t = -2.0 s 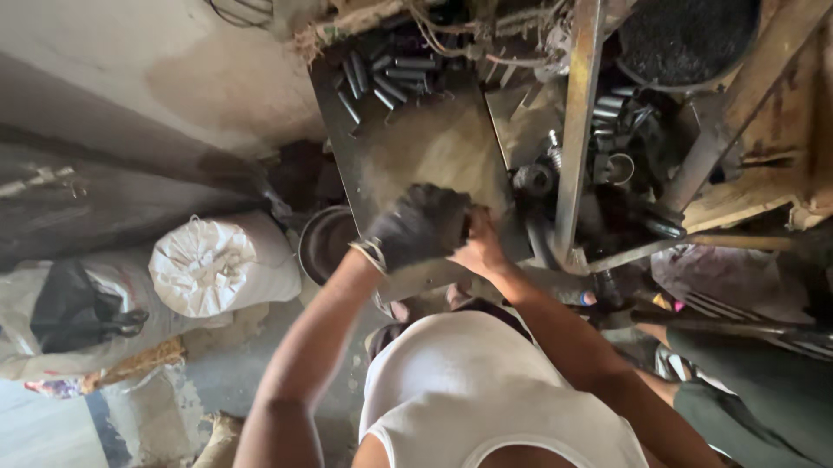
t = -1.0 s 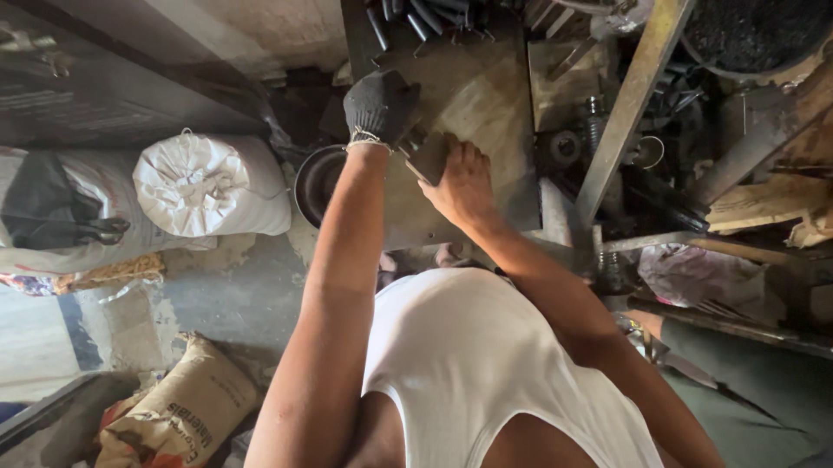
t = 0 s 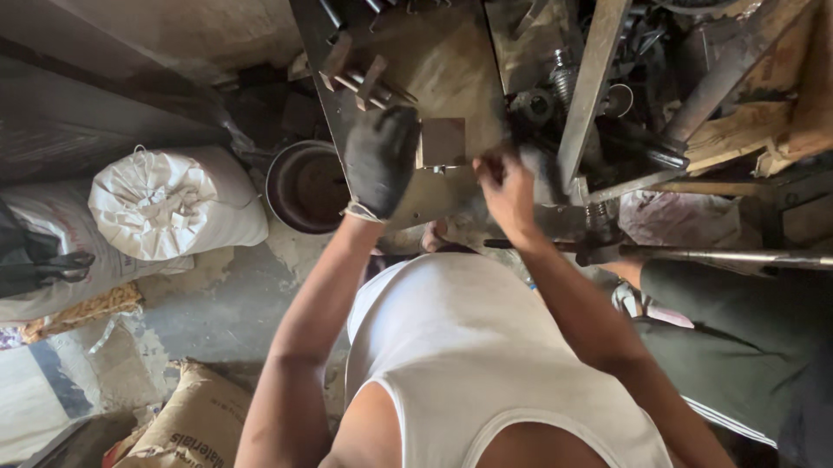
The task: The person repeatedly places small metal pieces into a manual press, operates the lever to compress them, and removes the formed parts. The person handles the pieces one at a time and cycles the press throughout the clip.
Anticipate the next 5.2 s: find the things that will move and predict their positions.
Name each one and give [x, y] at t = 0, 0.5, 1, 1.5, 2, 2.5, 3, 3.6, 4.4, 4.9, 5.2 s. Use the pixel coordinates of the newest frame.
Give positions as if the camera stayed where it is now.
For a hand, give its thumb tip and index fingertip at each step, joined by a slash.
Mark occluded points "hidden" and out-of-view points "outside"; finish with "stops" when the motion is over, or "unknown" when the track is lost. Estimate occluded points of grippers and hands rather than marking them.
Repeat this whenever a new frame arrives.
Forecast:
square metal mold block: [442, 142] [458, 138] [464, 138] [466, 137] [468, 134] [471, 138] [469, 143] [471, 151] [471, 152] [457, 145] [457, 145]
shiny metal core pin: [440, 169] [450, 166] [453, 165] [450, 165] [451, 160] [449, 166] [453, 170] [460, 171] [475, 229] [484, 205] [489, 213]
left hand: [413, 124]/[407, 112] [450, 128]/[448, 107] [453, 127]/[451, 108] [456, 127]/[453, 109] [455, 124]/[453, 111] [459, 126]/[455, 112] [459, 128]/[455, 116] [484, 133]/[484, 128] [483, 127]/[483, 118] [492, 228]/[498, 199] [500, 232]/[505, 206]
right hand: [476, 159]/[480, 159] [446, 173]/[446, 174] [462, 187]/[466, 178] [459, 166]/[446, 169] [461, 185]/[451, 188] [459, 167]/[446, 168] [456, 180]/[448, 186] [442, 175]/[455, 181] [471, 242]/[471, 239] [478, 225]/[498, 200] [481, 222]/[492, 192]

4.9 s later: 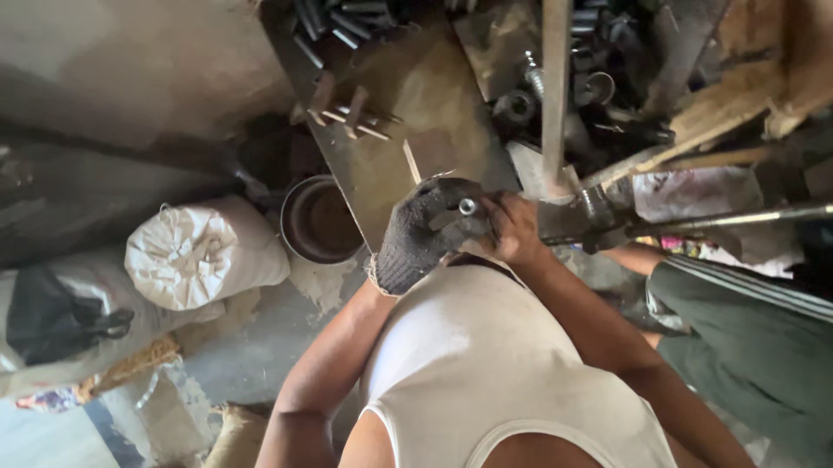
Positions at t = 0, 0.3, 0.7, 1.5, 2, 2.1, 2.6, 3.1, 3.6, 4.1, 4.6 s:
shiny metal core pin: [467, 207] [472, 213] [452, 210] [454, 212] [466, 210] [466, 217] [495, 210] [479, 228] [480, 212] [571, 173] [580, 151]
dark molded tube: [466, 212] [469, 217] [451, 215] [446, 216] [456, 214] [456, 220] [474, 213] [459, 230] [457, 224] hidden hidden
left hand: [471, 227]/[474, 198] [476, 230]/[475, 203] [456, 222]/[452, 198] [452, 227]/[427, 149] [454, 225]/[436, 164] [455, 229]/[429, 161] [462, 245]/[460, 188] [464, 230]/[470, 218] [445, 237]/[457, 213] [374, 91]/[366, 77] outside
right hand: [468, 227]/[482, 200] [470, 224]/[475, 193] [461, 239]/[460, 196] [467, 236]/[442, 194] [458, 233]/[442, 212] [462, 241]/[445, 216] [476, 224]/[502, 220] [486, 250]/[453, 213] [480, 236]/[458, 208] [575, 160]/[582, 140] [574, 144]/[578, 135]

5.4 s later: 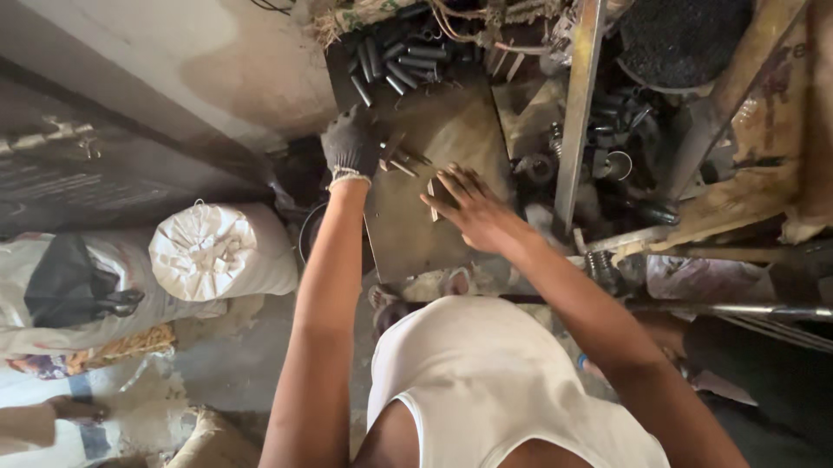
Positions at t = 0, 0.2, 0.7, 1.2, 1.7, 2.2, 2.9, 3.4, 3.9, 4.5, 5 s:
square metal mold block: [445, 195] [448, 201] [461, 215] [420, 179] [418, 180] [427, 187] [444, 193] [444, 193] [444, 193] [437, 195] [444, 196]
metal mold plate with guide pins: [389, 149] [389, 154] [405, 175] [399, 161] [396, 164] [408, 172] [422, 179] stops
shiny metal core pin: hidden hidden hidden hidden hidden hidden [613, 205] [579, 237] [486, 230] [458, 224] hidden
left hand: [380, 123]/[369, 114] [382, 124]/[378, 117] [392, 147]/[388, 136] [410, 161]/[412, 155] [395, 163]/[406, 154] [410, 167]/[413, 162] [531, 118]/[520, 93] [536, 167]/[533, 162] [471, 248]/[478, 237] [423, 172]/[427, 163] [446, 231]/[399, 169]
right hand: [461, 229]/[421, 191] [447, 229]/[439, 183] [452, 234]/[476, 195] [416, 198]/[435, 170] [420, 205]/[439, 171] [417, 213]/[447, 169] [608, 203]/[610, 196] [577, 248]/[577, 227] [493, 233]/[487, 235] [473, 211]/[468, 217] [525, 231]/[506, 218]

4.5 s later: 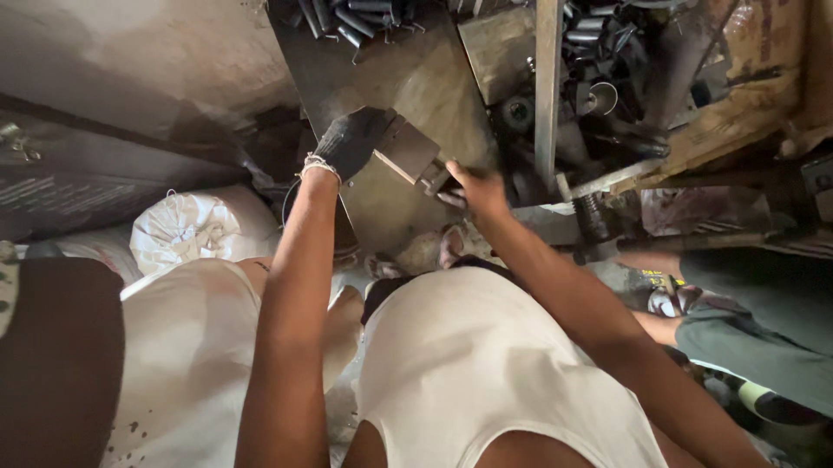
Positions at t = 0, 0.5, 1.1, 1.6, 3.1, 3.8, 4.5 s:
square metal mold block: [409, 149] [412, 150] [447, 96] [511, 43] [500, 20] stops
metal mold plate with guide pins: [384, 133] [387, 131] [422, 79] hidden hidden hidden hidden
long steel press lever bar: [625, 244] [625, 244] [625, 244] [625, 244] [625, 244] [625, 244] [625, 214]
left hand: [387, 126]/[392, 116] [420, 187]/[360, 125] [469, 130]/[410, 72] [526, 66]/[486, 6] [477, 62]/[460, 19] [410, 240]/[402, 191] [473, 290]/[475, 283]
right hand: [449, 162]/[447, 171] [502, 176]/[482, 165] [570, 143]/[578, 136] [578, 149]/[585, 150] [574, 137]/[579, 124] [648, 228]/[666, 195] [672, 172]/[652, 178]

